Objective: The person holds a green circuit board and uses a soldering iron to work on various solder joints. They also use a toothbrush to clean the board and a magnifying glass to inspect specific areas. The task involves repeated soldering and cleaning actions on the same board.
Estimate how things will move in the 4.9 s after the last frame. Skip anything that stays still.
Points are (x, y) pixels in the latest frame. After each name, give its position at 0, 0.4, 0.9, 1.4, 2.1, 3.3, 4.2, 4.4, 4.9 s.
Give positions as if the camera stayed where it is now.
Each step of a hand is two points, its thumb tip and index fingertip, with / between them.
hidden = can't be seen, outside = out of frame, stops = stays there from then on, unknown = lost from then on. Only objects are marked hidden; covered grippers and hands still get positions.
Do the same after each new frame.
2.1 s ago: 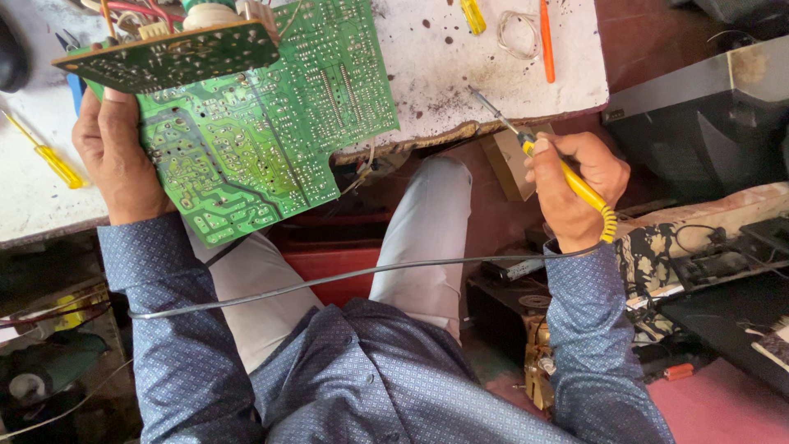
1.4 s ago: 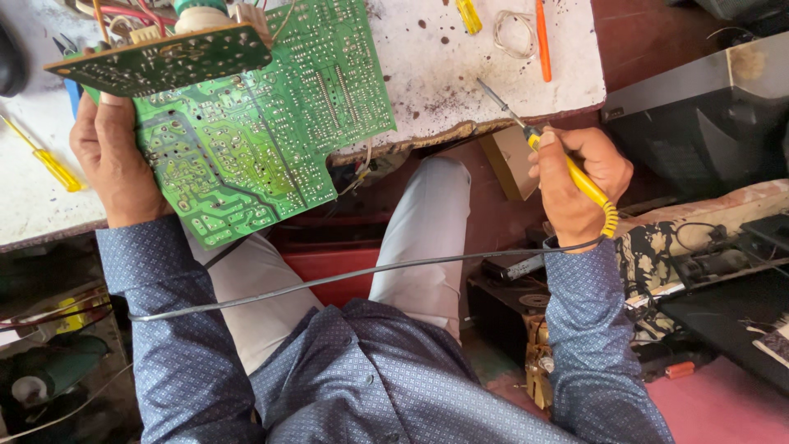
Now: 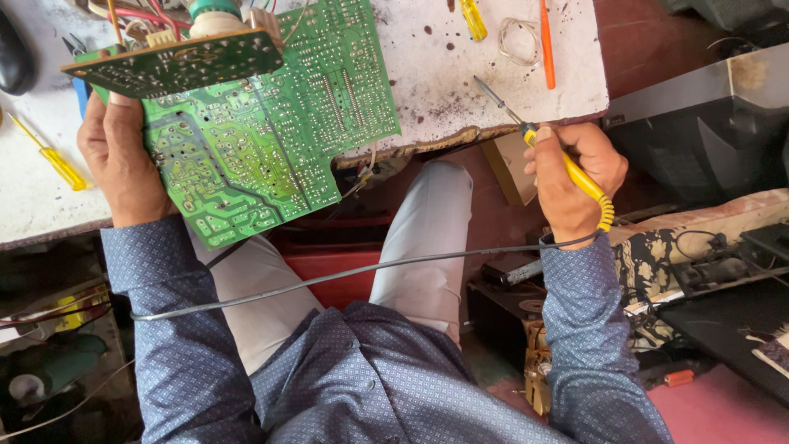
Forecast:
large green circuit board: (250, 120) (252, 120) (253, 120) (254, 122) (247, 121) (245, 126) (281, 132) stops
yellow-handled soldering iron: (539, 144) (535, 145) (532, 136) (537, 137) (544, 149) (542, 163) (358, 159) (334, 148) (333, 148)
left hand: (117, 93)/(146, 82) (120, 93)/(145, 79) (124, 95)/(145, 83) (124, 98)/(144, 81) (117, 98)/(142, 82) (112, 96)/(139, 79) (166, 107)/(163, 77) stops
right hand: (545, 129)/(543, 140) (542, 130)/(540, 139) (537, 119)/(536, 132) (542, 120)/(540, 134) (555, 132)/(552, 143) (553, 146)/(550, 159) (368, 143)/(373, 153) (342, 131)/(346, 144) (340, 131)/(344, 143)

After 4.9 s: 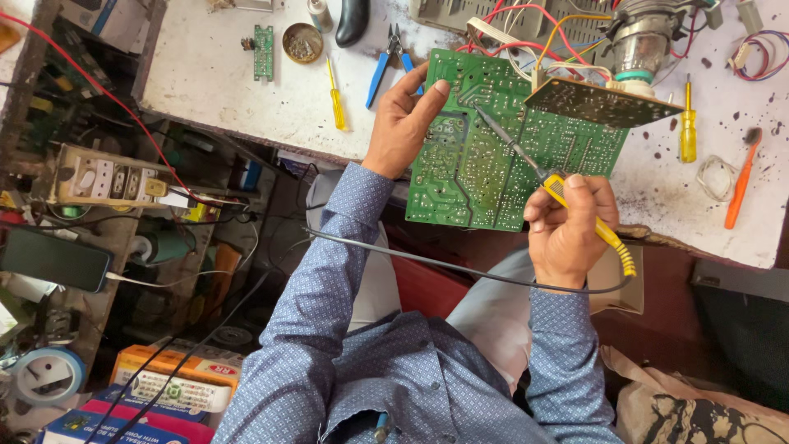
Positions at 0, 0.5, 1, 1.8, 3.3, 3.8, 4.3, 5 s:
large green circuit board: (508, 146) (506, 145) (511, 145) (481, 119) (482, 121) stops
yellow-handled soldering iron: (557, 189) (553, 189) (597, 211) (736, 313) (735, 288) (740, 293) (737, 299) (725, 298)
left hand: (442, 88)/(444, 60) (443, 88)/(446, 62) (440, 89)/(438, 59) (418, 54)/(429, 58) (421, 62)/(430, 65) stops
right hand: (577, 179)/(569, 189) (574, 180)/(567, 190) (621, 210)/(614, 214) (759, 311)/(743, 316) (754, 280)/(742, 285) (761, 285)/(748, 292) (760, 291)/(747, 297) (746, 291)/(733, 296)

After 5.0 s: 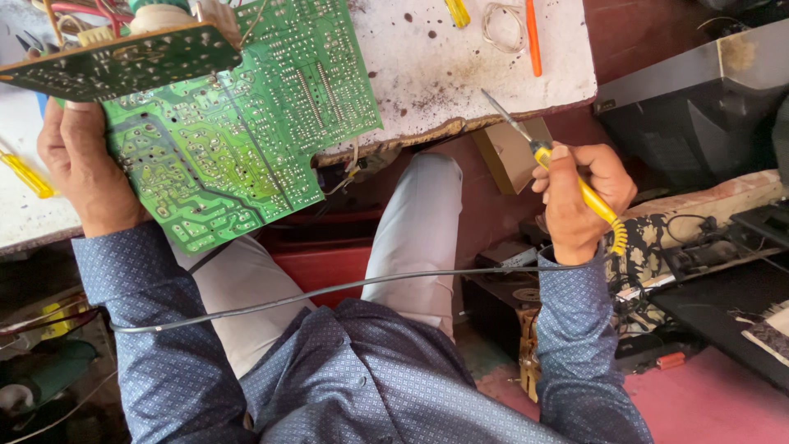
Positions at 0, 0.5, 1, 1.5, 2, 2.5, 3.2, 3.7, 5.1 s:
yellow-handled soldering iron: (549, 162) (519, 165) (512, 164) (506, 160) (511, 160) (511, 170) (529, 173) (530, 167) (528, 161)
right hand: (560, 145)/(555, 154) (529, 151)/(527, 157) (521, 151)/(519, 161) (516, 148)/(515, 158) (524, 149)/(520, 156) (524, 160)/(521, 170) (545, 162)/(541, 174) (544, 156)/(537, 167) (544, 152)/(536, 165)

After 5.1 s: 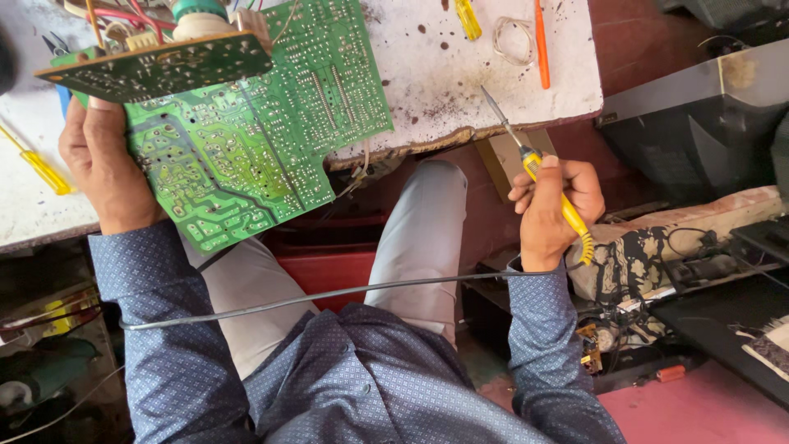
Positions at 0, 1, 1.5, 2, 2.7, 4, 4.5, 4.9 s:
large green circuit board: (243, 120) (228, 111) (221, 107) (219, 114) stops
yellow-handled soldering iron: (536, 168) (531, 174) (546, 170) (519, 175) (509, 173) (535, 159) (554, 155) (552, 148)
left hand: (98, 97)/(129, 88) (87, 96)/(120, 86) (77, 96)/(112, 92) (74, 102)/(108, 95) (79, 104)/(111, 94) (81, 109)/(113, 99) (82, 112)/(116, 108) (90, 114)/(121, 110)
right hand: (552, 159)/(544, 172) (549, 165)/(539, 174) (567, 162)/(556, 169) (536, 166)/(528, 178) (524, 163)/(517, 178) (553, 153)/(545, 166) (571, 147)/(560, 159) (567, 138)/(559, 152)

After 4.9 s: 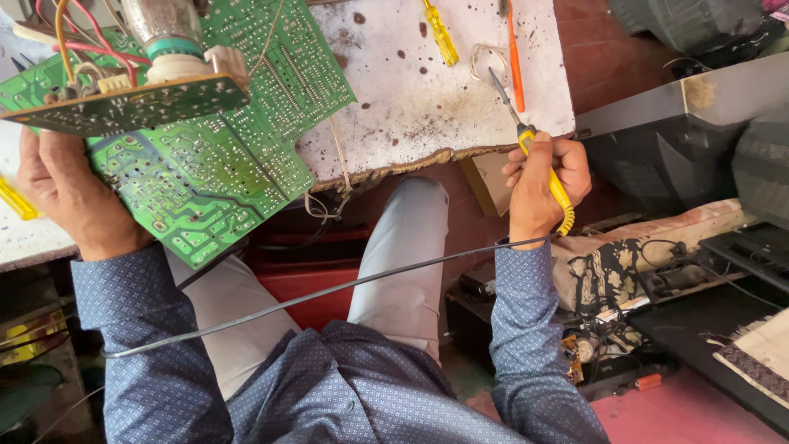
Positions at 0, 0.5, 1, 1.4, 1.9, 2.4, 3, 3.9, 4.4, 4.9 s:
large green circuit board: (196, 128) (187, 131) (253, 130) (254, 124) (248, 127) (249, 128) (250, 129) (252, 127) (252, 129) (262, 129)
yellow-handled soldering iron: (530, 146) (562, 137) (490, 175) (343, 152) (303, 147) (307, 147) (307, 148) (300, 162) (300, 165) (489, 155)
left hand: (57, 130)/(90, 124) (43, 136)/(81, 127) (119, 127)/(111, 105) (134, 117)/(130, 88) (135, 117)/(128, 85) (133, 116)/(125, 84) (136, 117)/(129, 85) (136, 117)/(130, 85) (138, 116)/(130, 84) (144, 117)/(141, 86)
right hand: (544, 135)/(537, 149) (578, 125)/(566, 140) (516, 163)/(509, 172) (355, 135)/(358, 144) (313, 129)/(318, 140) (317, 129)/(321, 139) (317, 131)/(319, 142) (311, 151)/(312, 155) (313, 150)/(314, 158) (508, 144)/(494, 158)

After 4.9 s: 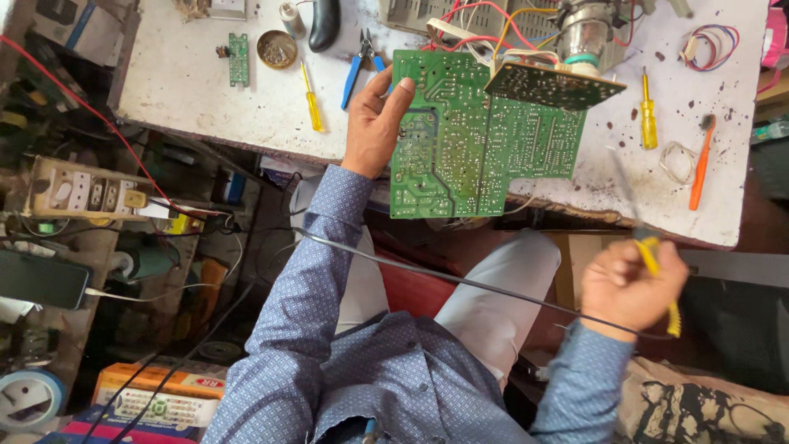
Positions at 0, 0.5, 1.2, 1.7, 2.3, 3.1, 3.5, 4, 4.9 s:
large green circuit board: (481, 136) (478, 135) (453, 121) (446, 114) (468, 136) (505, 121) (482, 125) (479, 119) hidden
yellow-handled soldering iron: (647, 247) (669, 271) (636, 252) (639, 269) (649, 395) (330, 86) (295, 73) (419, 171) (560, 295)
left hand: (408, 85)/(413, 62) (402, 84)/(410, 64) (386, 65)/(399, 65) (380, 70)/(385, 77) (416, 100)/(414, 66) (424, 106)/(418, 90) (416, 86)/(364, 59) (400, 62)/(411, 41) unknown
right hand: (672, 246)/(652, 251) (693, 275)/(670, 281) (661, 266)/(650, 252) (664, 276)/(648, 277) (717, 417)/(685, 376) (309, 78)/(317, 74) (277, 63)/(288, 67) (439, 166)/(435, 162) (577, 297)/(568, 289)

